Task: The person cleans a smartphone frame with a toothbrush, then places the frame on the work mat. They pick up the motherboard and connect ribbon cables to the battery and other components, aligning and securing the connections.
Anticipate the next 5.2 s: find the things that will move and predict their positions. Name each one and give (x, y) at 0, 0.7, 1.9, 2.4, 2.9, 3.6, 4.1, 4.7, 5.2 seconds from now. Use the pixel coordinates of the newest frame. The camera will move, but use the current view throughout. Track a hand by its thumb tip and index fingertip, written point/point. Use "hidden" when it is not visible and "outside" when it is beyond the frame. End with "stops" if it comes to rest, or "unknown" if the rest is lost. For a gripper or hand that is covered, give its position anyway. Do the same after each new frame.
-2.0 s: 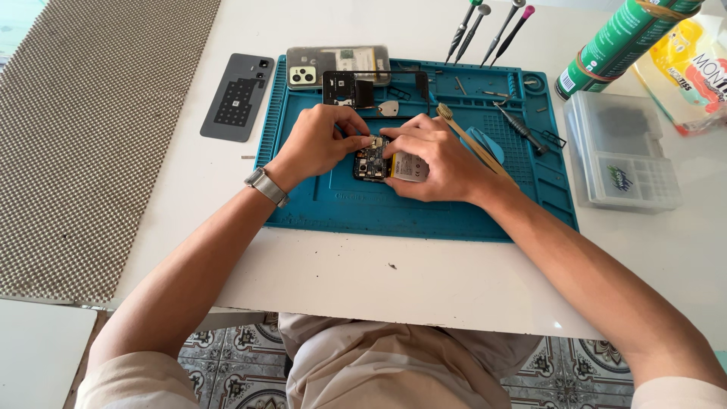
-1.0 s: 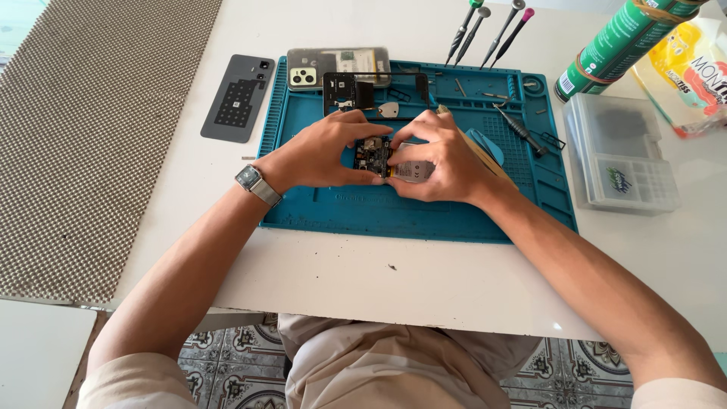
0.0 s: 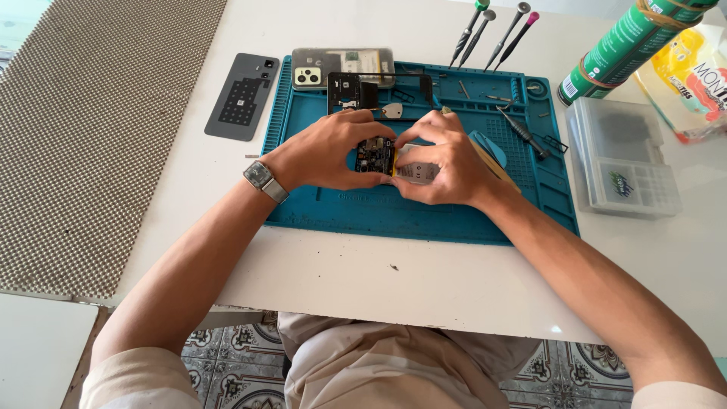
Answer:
right hand: (396, 186)/(400, 173) (394, 194)/(389, 176) (395, 186)/(391, 174) (407, 167)/(407, 165) (399, 182)/(394, 166) (398, 182)/(394, 172) (400, 168)/(394, 150) (399, 166)/(395, 148) (401, 160)/(396, 155)

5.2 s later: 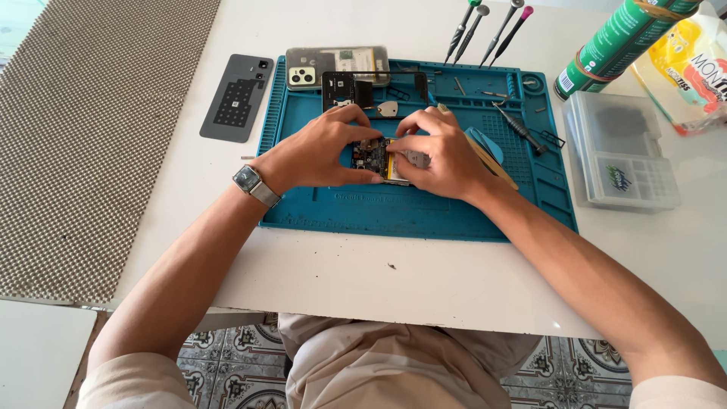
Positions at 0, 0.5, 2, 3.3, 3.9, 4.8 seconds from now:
left hand: (376, 187)/(377, 136) (375, 189)/(382, 135) (361, 178)/(365, 138) (354, 135)/(356, 133) (354, 132)/(352, 131) (364, 118)/(362, 115)
right hand: (397, 159)/(392, 154) (391, 172)/(389, 136) (386, 183)/(387, 144) (384, 188)/(388, 138) stops

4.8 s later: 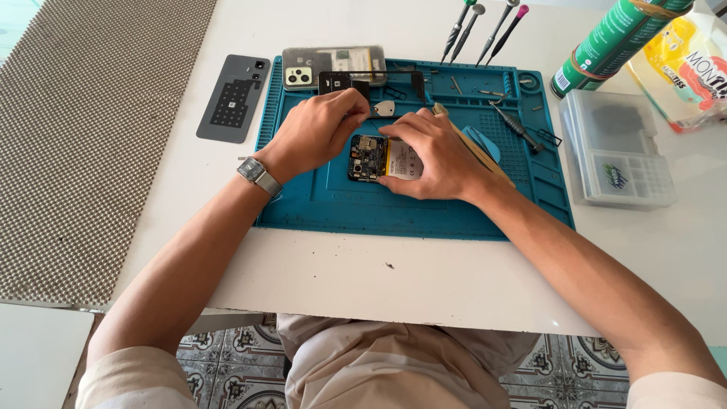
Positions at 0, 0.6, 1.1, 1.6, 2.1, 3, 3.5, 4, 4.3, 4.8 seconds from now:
left hand: (361, 116)/(358, 113) (360, 144)/(360, 114) (349, 183)/(353, 134) (355, 174)/(354, 134) (360, 173)/(360, 144) (339, 180)/(347, 164) (348, 185)/(352, 162) (355, 179)/(354, 165) (350, 163)/(367, 134) (352, 193)/(367, 135)
right hand: (380, 185)/(382, 135) (381, 185)/(383, 143) (381, 185)/(384, 132) (381, 188)/(382, 138) (383, 189)/(385, 148) (384, 188)/(384, 148) (383, 189)/(383, 150) (378, 187)/(381, 168) (377, 179)/(383, 173) (373, 178)/(378, 173)

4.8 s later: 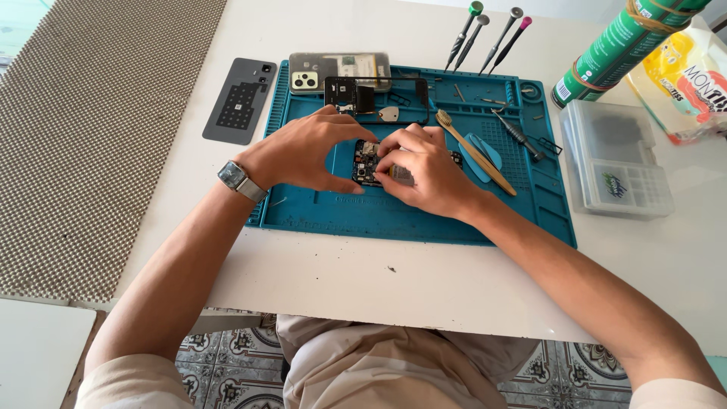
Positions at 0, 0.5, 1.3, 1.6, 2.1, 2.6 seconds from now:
left hand: (356, 197)/(372, 140) (355, 186)/(364, 143) (356, 189)/(359, 142) (355, 188)/(360, 141) (363, 189)/(374, 137) (376, 191)/(386, 150)

